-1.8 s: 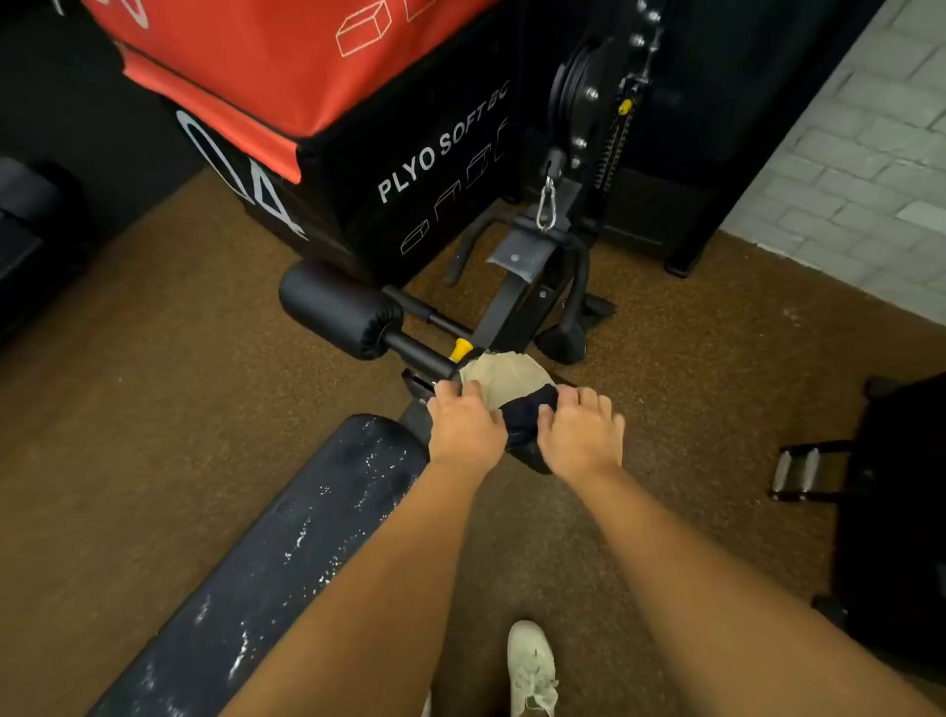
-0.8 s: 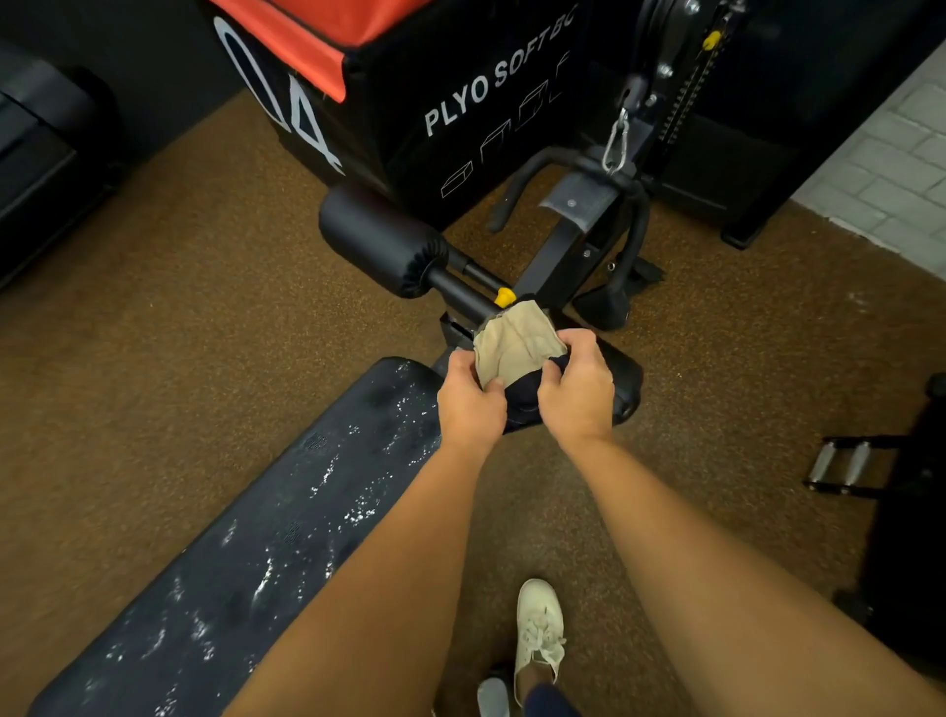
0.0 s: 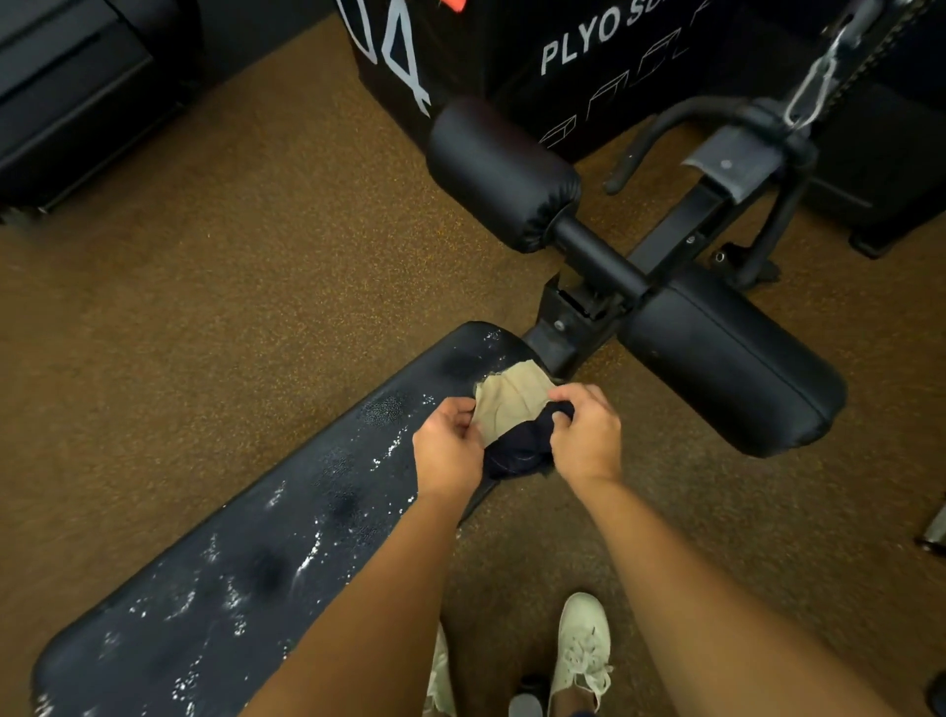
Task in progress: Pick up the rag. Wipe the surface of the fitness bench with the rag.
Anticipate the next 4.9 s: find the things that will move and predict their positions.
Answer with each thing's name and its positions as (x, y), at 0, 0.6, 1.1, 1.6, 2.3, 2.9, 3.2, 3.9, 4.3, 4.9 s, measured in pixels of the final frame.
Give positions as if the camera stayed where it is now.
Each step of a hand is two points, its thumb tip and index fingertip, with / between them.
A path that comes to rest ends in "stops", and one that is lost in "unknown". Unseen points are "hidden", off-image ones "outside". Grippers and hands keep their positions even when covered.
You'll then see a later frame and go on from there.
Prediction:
beige and navy rag: (517, 415) (505, 395) (498, 401) (511, 379) (510, 398) (493, 384) (514, 370) (518, 383) (509, 379) (539, 389)
left hand: (474, 425)/(478, 409) (443, 420)/(428, 386) (438, 422)/(417, 392) stops
right hand: (561, 416)/(549, 396) (482, 408)/(498, 371) (476, 423)/(502, 386) (495, 395)/(522, 360) (498, 418)/(518, 379) (471, 401)/(497, 362) (491, 387)/(524, 357) (502, 399)/(532, 366) (493, 395)/(523, 362) (518, 396)/(566, 389)

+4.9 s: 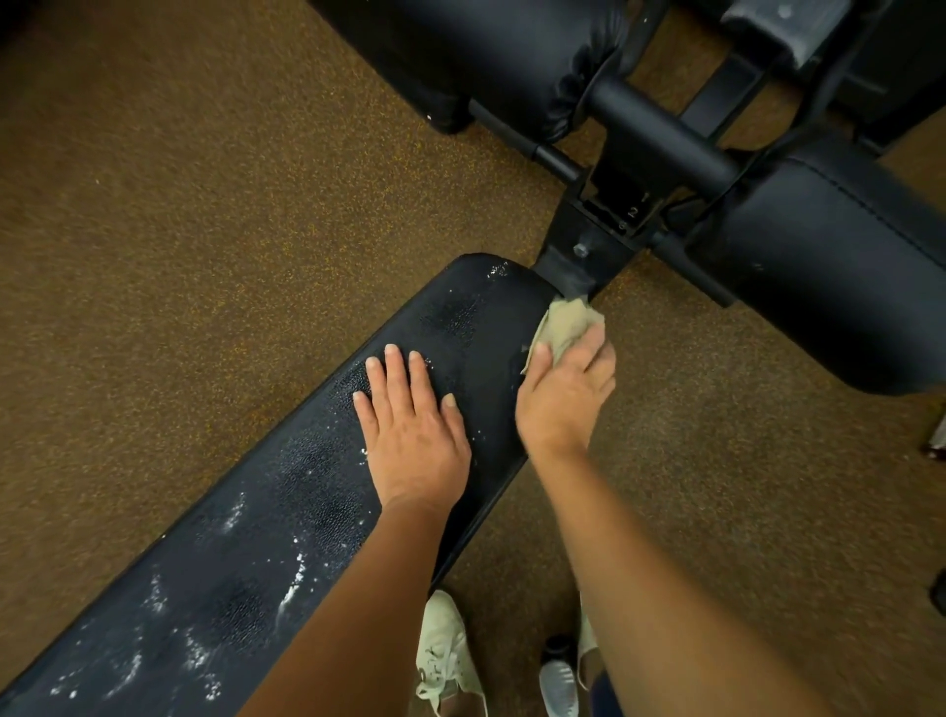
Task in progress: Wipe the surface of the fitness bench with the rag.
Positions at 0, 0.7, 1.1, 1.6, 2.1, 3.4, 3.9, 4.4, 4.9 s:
beige and navy rag: (566, 334) (539, 280) (534, 294) (517, 308) (488, 286) (464, 280) (465, 321) (435, 281) (456, 252)
right hand: (541, 346)/(599, 330) (523, 291)/(562, 273) (514, 312)/(558, 277) (506, 344)/(527, 286) (481, 303)/(497, 249) (449, 310)/(455, 261) (467, 361)/(460, 313) (427, 301)/(427, 270) (446, 254)/(468, 245)

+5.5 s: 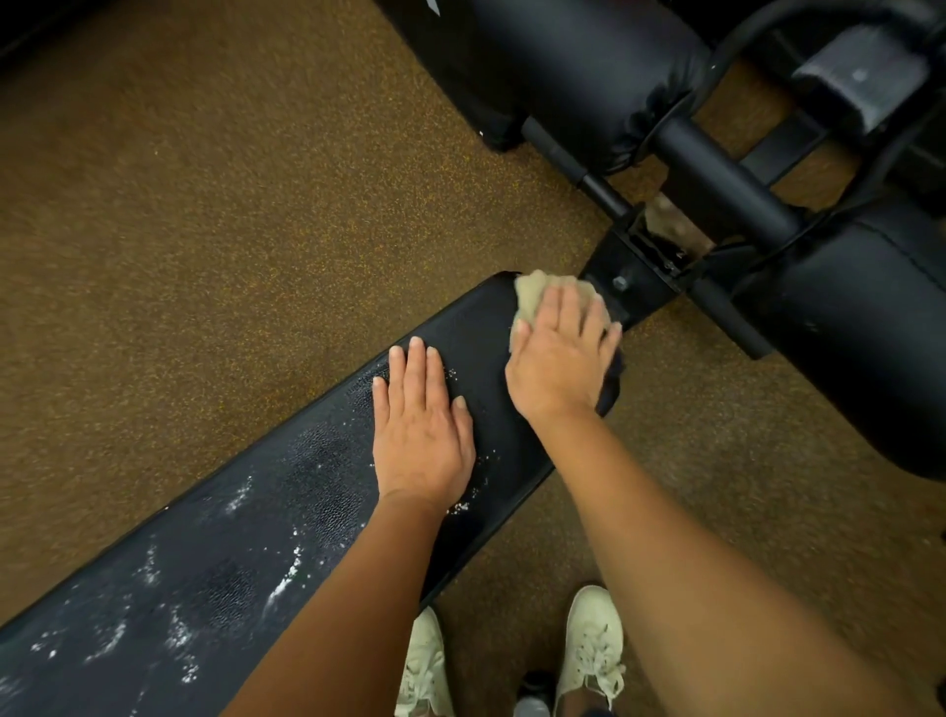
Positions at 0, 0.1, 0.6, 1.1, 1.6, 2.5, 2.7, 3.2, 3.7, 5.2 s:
beige and navy rag: (554, 306) (541, 316) (534, 394) (532, 397) (465, 454) (490, 457) (460, 455) (463, 474) (514, 430) (475, 503)
left hand: (456, 398)/(424, 351) (456, 397)/(425, 350) (421, 415)/(404, 366) (412, 428)/(398, 375) (400, 435)/(393, 381) (386, 433)/(387, 381) (386, 437)/(388, 385) (384, 449)/(379, 396) (372, 468)/(369, 409) (367, 475)/(367, 416)
right hand: (524, 324)/(560, 287) (511, 344)/(530, 303) (507, 425)/(536, 371) (498, 415)/(551, 376) (430, 485)/(474, 433) (456, 484)/(502, 434) (420, 484)/(469, 437) (443, 517)/(473, 452) (481, 449)/(536, 411) (436, 512)/(506, 509)

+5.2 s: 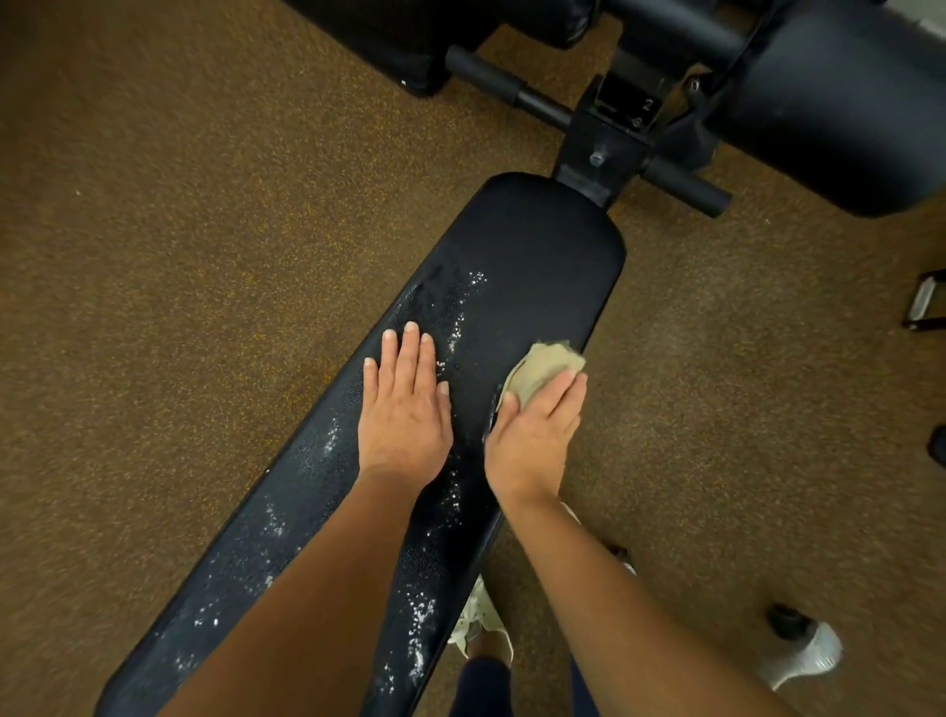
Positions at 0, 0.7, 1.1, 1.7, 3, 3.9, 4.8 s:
beige and navy rag: (537, 378) (562, 341) (521, 338) (493, 318) (428, 288) (408, 325) (392, 306)
left hand: (439, 381)/(418, 336) (438, 383)/(417, 337) (436, 384)/(416, 334) (407, 394)/(383, 348) (393, 389)/(356, 355) stops
right hand: (507, 396)/(563, 376) (539, 347)/(603, 342) (478, 358)/(518, 317) (477, 344)/(499, 291) (405, 321)/(417, 267) (414, 365)/(399, 315) (394, 320)/(393, 295)

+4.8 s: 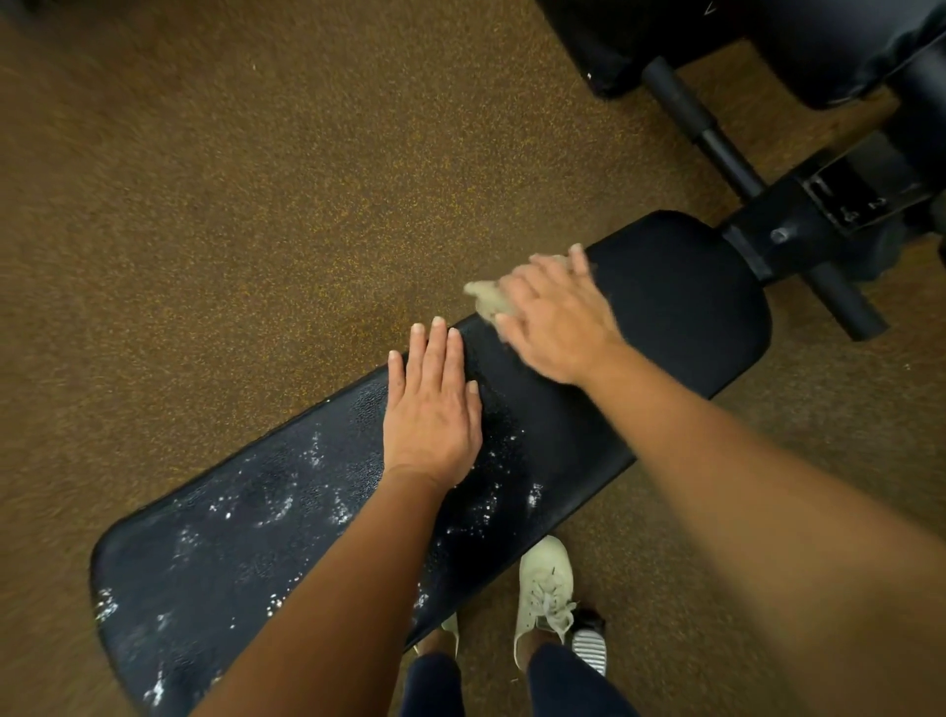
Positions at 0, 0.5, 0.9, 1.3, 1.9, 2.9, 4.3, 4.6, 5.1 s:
beige and navy rag: (507, 297) (546, 276) (573, 313) (567, 327) (496, 376) (473, 351) (495, 369) (473, 426) (532, 399)
left hand: (468, 380)/(446, 331) (469, 380)/(445, 332) (468, 381)/(447, 329) (452, 392)/(427, 340) (433, 404)/(403, 358) (408, 422)/(378, 374) (401, 436)/(375, 385) stops
right hand: (504, 312)/(511, 286) (535, 293)/(547, 264) (560, 349)/(569, 292) (552, 359)/(571, 302) (489, 421)/(490, 363) (451, 388)/(466, 326) (493, 410)/(487, 349) (473, 474)/(464, 410) (512, 433)/(528, 370)

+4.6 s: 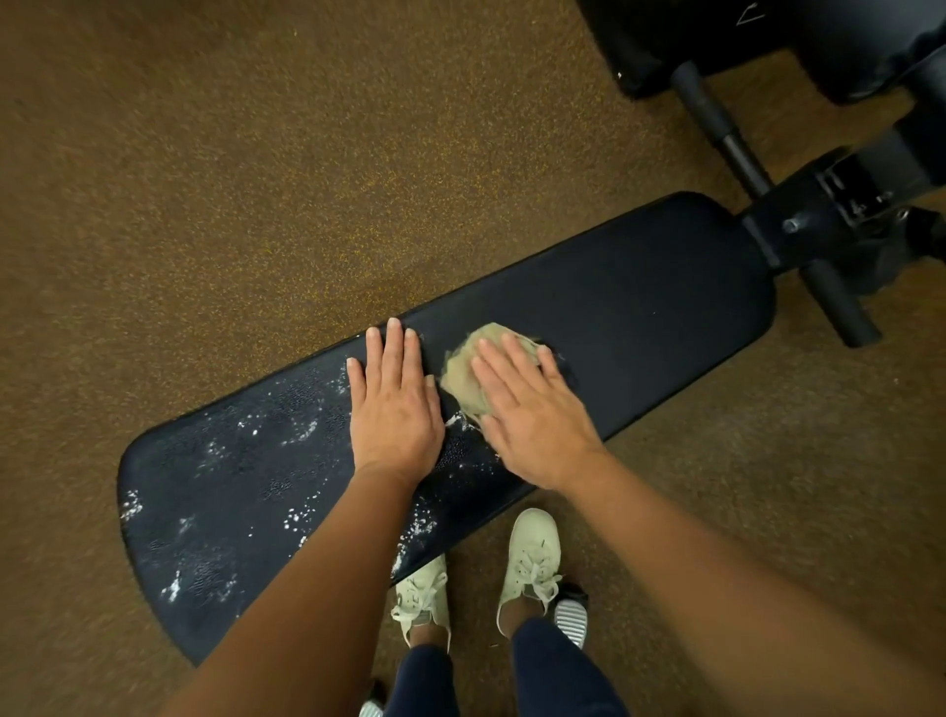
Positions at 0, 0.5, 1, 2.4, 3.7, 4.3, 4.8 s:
beige and navy rag: (492, 371) (549, 352) (559, 369) (552, 417) (580, 423) (533, 416) (494, 446)
left hand: (427, 375)/(403, 332) (425, 379)/(404, 332) (424, 385)/(403, 338) (423, 401)/(403, 349) stops
right hand: (489, 414)/(484, 356) (528, 382)/(548, 325) (524, 386)/(564, 341) (520, 427)/(575, 405) (550, 417)/(621, 439) (487, 427)/(543, 391) (468, 479)/(505, 420)

